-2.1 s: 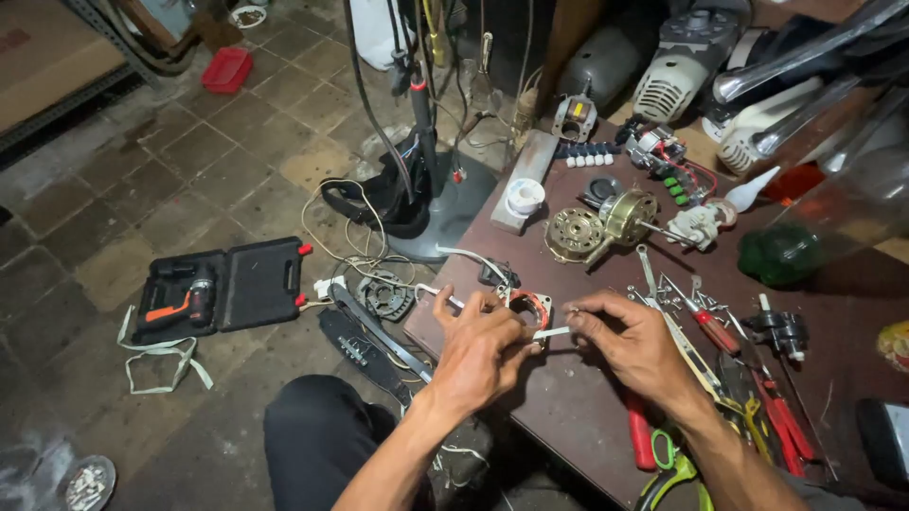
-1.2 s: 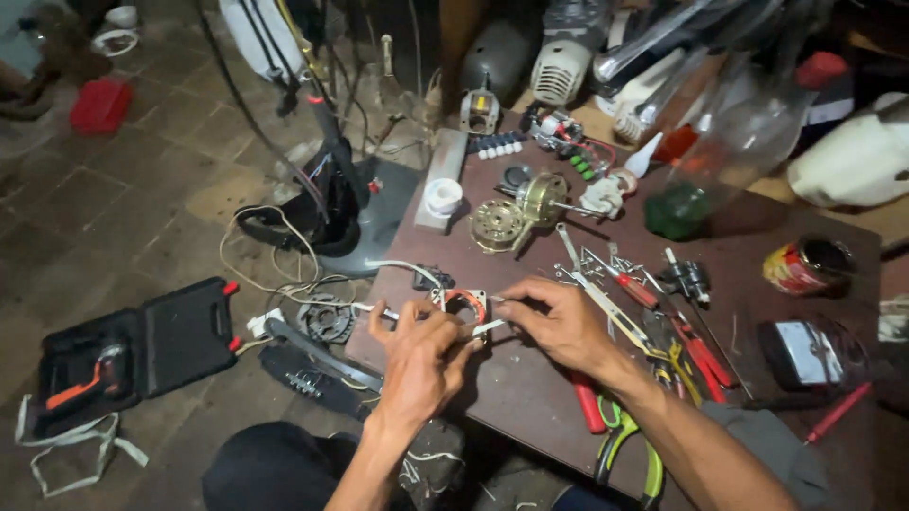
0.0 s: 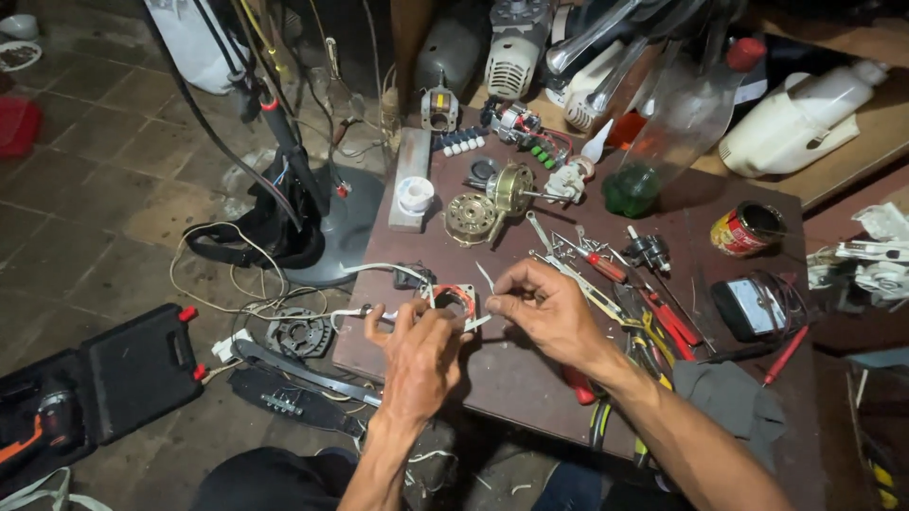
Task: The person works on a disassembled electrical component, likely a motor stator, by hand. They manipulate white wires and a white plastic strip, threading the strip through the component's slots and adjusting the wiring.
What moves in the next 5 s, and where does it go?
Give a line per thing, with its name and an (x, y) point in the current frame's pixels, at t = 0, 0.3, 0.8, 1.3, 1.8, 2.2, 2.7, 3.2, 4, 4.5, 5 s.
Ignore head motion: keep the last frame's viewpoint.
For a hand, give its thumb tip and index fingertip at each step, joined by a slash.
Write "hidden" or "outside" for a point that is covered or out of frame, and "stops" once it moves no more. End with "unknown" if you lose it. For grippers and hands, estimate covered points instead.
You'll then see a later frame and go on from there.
motor stator with copper windings and white leads: (453, 305) (468, 310) (481, 314) (473, 317) (470, 318) (470, 318) (471, 320) (462, 320) (467, 315) (471, 315) (473, 320)
white plastic strip: (481, 318) (487, 312) (504, 324) (490, 310) (483, 311) stops
left hand: (464, 333)/(460, 328) (470, 346)/(474, 343) (479, 344)/(480, 340) (482, 343)/(478, 340) (474, 347)/(476, 343) (474, 347)/(478, 341) (477, 347)/(480, 339) (470, 345)/(474, 341) (476, 346)/(477, 333) (477, 346)/(478, 330) (476, 344)/(467, 322)
right hand: (488, 301)/(498, 297) (484, 314)/(485, 304) (513, 316)/(501, 302) (497, 301)/(485, 291) (491, 300)/(474, 287) (489, 309)/(474, 292) (484, 306)/(473, 295) (478, 313)/(470, 302) (486, 309)/(475, 302) (483, 300)/(475, 300) (482, 299)/(479, 299)

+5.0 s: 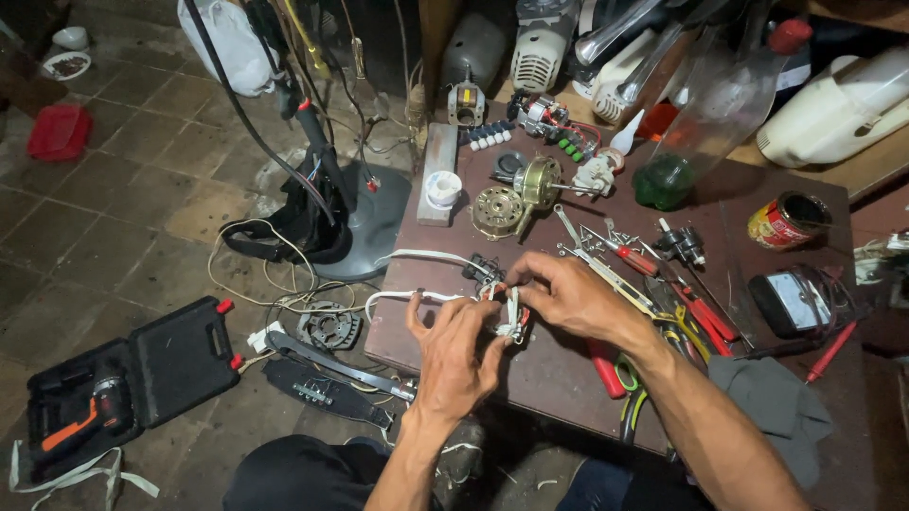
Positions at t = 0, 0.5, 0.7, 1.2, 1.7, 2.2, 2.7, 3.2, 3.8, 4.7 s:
right hand: (514, 290)/(511, 289) (514, 299)/(505, 292) (518, 294)/(504, 283) (521, 300)/(498, 292) (511, 313)/(498, 309) (520, 308)/(498, 307) (519, 291)/(503, 281) (518, 302)/(499, 292) (514, 295)/(500, 287) (517, 298)/(506, 291)

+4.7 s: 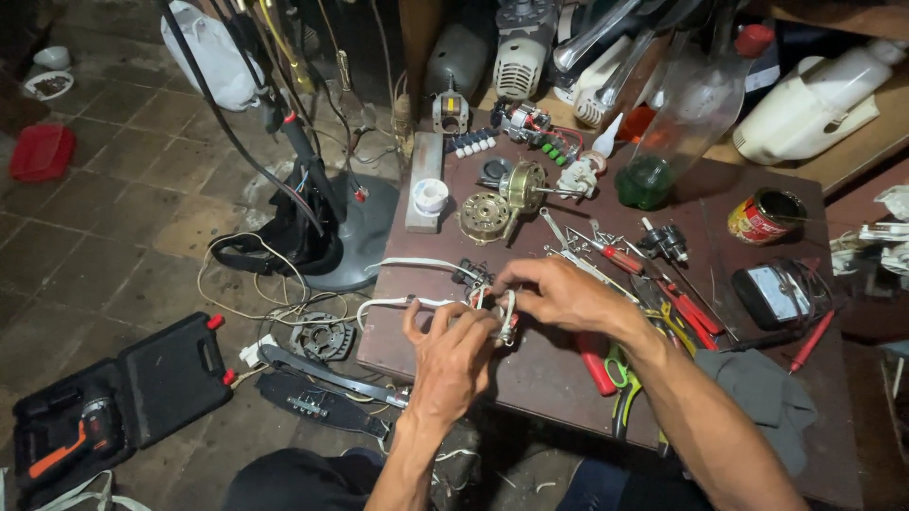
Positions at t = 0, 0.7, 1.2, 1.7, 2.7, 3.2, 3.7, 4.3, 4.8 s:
white plastic strip: (508, 308) (508, 298) (508, 306) (504, 303) (491, 269) (488, 266) (475, 270) (478, 274) (484, 274)
left hand: (491, 339)/(499, 322) (497, 338)/(498, 332) (498, 339)/(498, 336) (493, 339)/(508, 331) (484, 307)/(485, 296) (479, 299)/(479, 288) stops
right hand: (506, 300)/(494, 294) (514, 282)/(513, 278) (511, 278)/(512, 276) (509, 274)/(508, 269) (491, 261)/(489, 250) (492, 260)/(489, 245) (482, 265)/(472, 256) (486, 277)/(465, 267) (493, 277)/(471, 271)

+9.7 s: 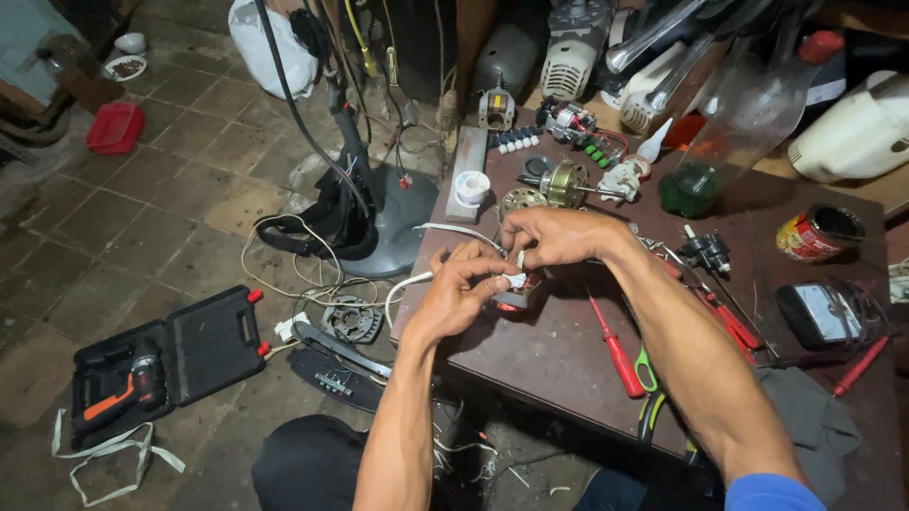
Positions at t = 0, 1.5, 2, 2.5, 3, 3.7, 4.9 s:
right hand: (533, 261)/(511, 251) (524, 269)/(509, 259) (526, 271)/(503, 251) (527, 274)/(503, 250) (527, 270)/(501, 245) (527, 275)/(504, 231) (527, 288)/(537, 250)

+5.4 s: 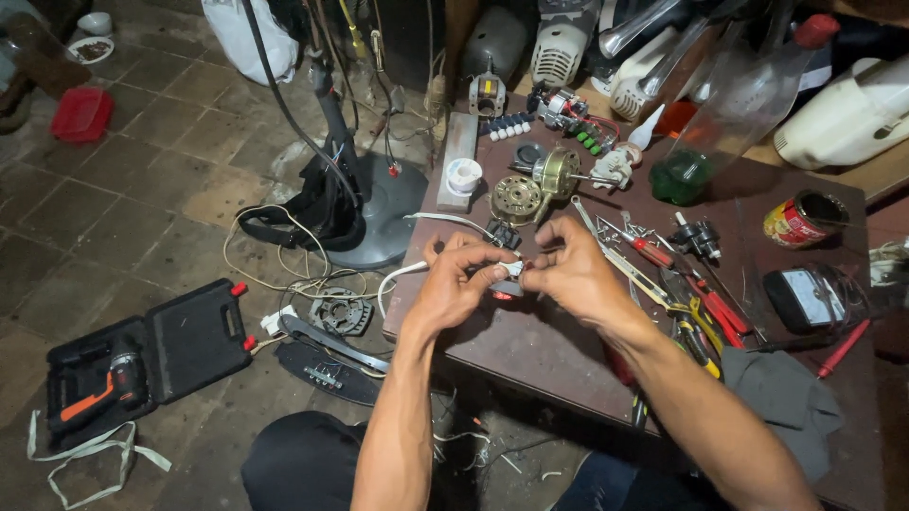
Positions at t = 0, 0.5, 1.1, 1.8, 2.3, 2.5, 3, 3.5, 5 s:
motor stator with copper windings and white leads: (506, 280) (507, 280) (509, 280) (511, 278) (517, 282) (515, 283) (529, 280) (531, 286) (530, 288)
white plastic strip: (513, 267) (514, 267) (514, 267) (522, 297) (523, 287) (522, 288) (538, 293) (543, 306) (543, 315)
left hand: (507, 271)/(512, 259) (508, 270)/(513, 260) (509, 272)/(512, 260) (514, 268)/(516, 257) (521, 275)/(523, 262) (527, 280)/(529, 270) (537, 292)/(542, 284) (543, 307)/(545, 299) (520, 322)/(538, 312)
right hand: (520, 283)/(538, 244) (523, 287)/(545, 245) (523, 275)/(545, 238) (530, 332)/(538, 294) (525, 310)/(533, 317) (524, 314)/(527, 323) (536, 323)/(539, 333) (538, 337)/(551, 355) (545, 333)/(552, 353)

